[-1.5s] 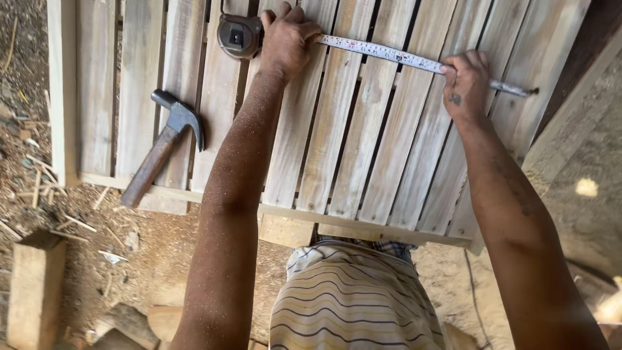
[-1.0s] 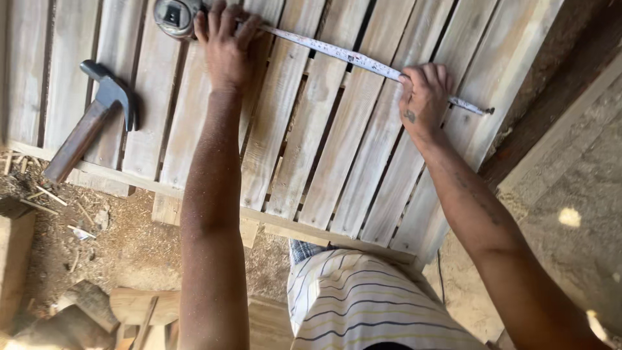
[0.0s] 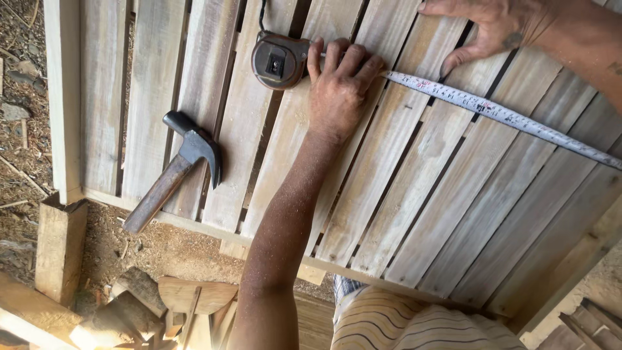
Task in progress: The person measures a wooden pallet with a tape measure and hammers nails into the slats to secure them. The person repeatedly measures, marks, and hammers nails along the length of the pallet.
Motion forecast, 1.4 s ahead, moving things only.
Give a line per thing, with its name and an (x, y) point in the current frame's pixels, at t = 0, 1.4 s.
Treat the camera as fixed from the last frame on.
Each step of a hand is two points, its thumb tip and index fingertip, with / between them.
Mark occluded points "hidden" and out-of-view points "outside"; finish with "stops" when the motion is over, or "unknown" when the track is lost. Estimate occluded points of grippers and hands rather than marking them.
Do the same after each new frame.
right hand: (446, 74)/(419, 22) (439, 69)/outside

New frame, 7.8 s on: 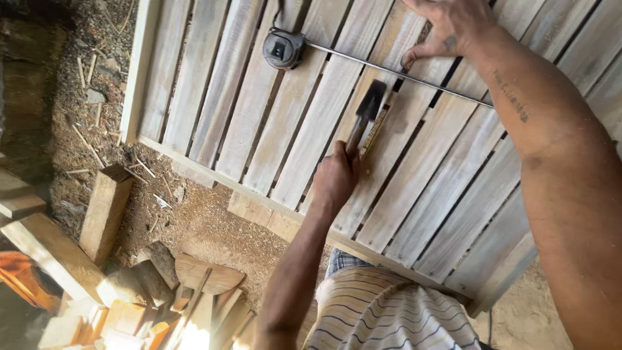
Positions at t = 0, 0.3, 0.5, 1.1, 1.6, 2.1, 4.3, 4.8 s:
tape measure: (283, 50) (283, 50) (283, 50) (283, 50) (283, 50) (283, 50) outside outside
claw hammer: (362, 122) (370, 116) (370, 140) (364, 167) (365, 169) (362, 182) hidden (367, 184)
white container with blue stripe: hidden hidden hidden outside outside outside (303, 182) (303, 182)
left hand: (361, 158)/(349, 150) (358, 151)/(346, 148) (362, 169)/(351, 166) (361, 178)/(343, 187) (355, 185)/(340, 194) (352, 183)/(343, 199) unknown

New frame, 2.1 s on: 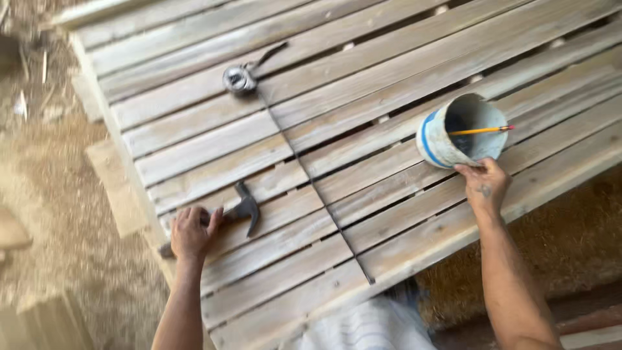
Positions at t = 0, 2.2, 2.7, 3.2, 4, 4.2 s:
tape measure: (239, 81) (400, 137) (395, 122) (394, 111) (342, 52) (340, 55)
white container with blue stripe: (461, 133) (186, 168) stops
right hand: (455, 164)/(465, 161) (411, 171)/(419, 172) (406, 150)/(413, 142) (399, 124)/(405, 124) (396, 129)/(403, 131) (397, 132)/(403, 134)

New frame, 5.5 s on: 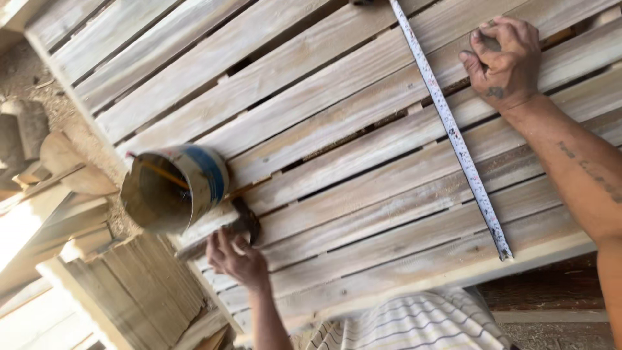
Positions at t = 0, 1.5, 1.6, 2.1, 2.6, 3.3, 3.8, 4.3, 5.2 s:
tape measure: (442, 112) (442, 112) (442, 112) (442, 112) (442, 112) outside outside (611, 8) outside
claw hammer: (224, 235) (394, 122) (397, 109) (346, 142) (364, 117) (360, 199) stops
left hand: (242, 231)/(226, 223) (406, 139)/(397, 127) (407, 131)/(394, 122) (393, 143)/(384, 149) (373, 145)/(359, 140) (355, 34)/outside unknown
right hand: (468, 61)/(477, 44) (454, 55)/(461, 39) (455, 55)/(462, 38) (451, 53)/(456, 35) (437, 51)/(445, 35) (473, 200)/(481, 183) outside outside outside

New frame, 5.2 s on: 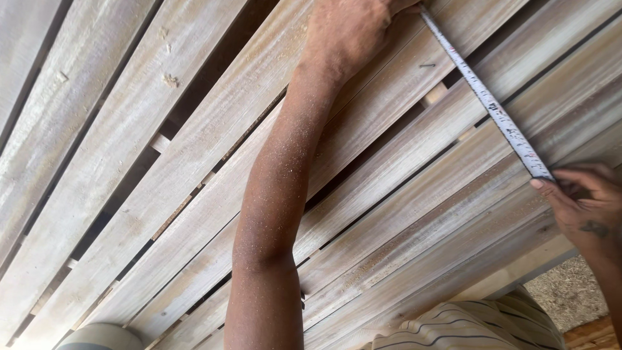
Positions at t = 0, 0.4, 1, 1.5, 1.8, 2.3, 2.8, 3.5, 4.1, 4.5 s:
tape measure: (481, 92) (489, 104) (490, 106) (501, 109) (507, 114) (507, 114) (507, 114) (507, 114) (495, 113) (491, 107)
claw hammer: (280, 290) (280, 290) (280, 290) (280, 290) (267, 302) (341, 234) (382, 215) (318, 223) stops
left hand: (381, 10)/(395, 6) (388, 8)/(390, 16) (392, 6)/outside (296, 242)/(268, 241) (285, 307)/(252, 311) (338, 251)/(321, 228) (358, 214)/(357, 187) (388, 116)/(365, 77) (383, 107)/(364, 76) (380, 102)/(365, 72)
right hand: (540, 185)/(556, 179) (485, 71)/(497, 37) (451, 46)/(448, 22) (441, 53)/(433, 24) (437, 73)/(431, 24) (430, 77)/(433, 21) (432, 75)/(433, 17) (433, 67)/(429, 17) (440, 51)/(436, 28) (444, 54)/(443, 33)

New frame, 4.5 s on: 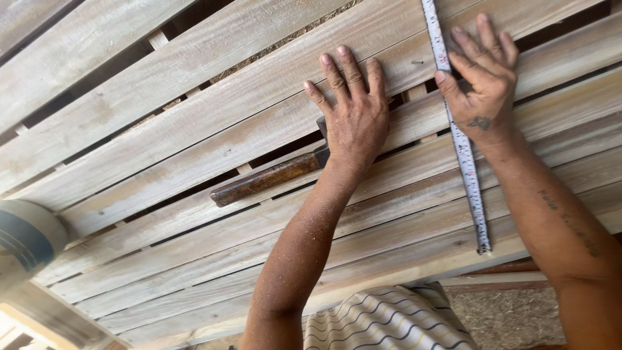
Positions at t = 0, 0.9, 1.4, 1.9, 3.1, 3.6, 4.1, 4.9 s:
tape measure: (457, 126) (453, 100) (453, 100) (453, 100) (447, 72) (450, 77) (446, 73) (473, 126)
claw hammer: (284, 173) (295, 163) (343, 175) (350, 174) (325, 193) (325, 193) (325, 193) (370, 134)
left hand: (373, 93)/(370, 60) (326, 145)/(305, 123) (345, 184)/(341, 153) (348, 175)/(354, 144) (464, 123)/(457, 120) (463, 130)/(456, 129) (458, 123)/(457, 117) (360, 161)/(346, 154)
right hand: (438, 70)/(444, 53) (467, 62)/outside (464, 67)/outside (469, 65)/outside (467, 56)/outside (471, 60)/outside (459, 53)/outside (440, 44)/outside

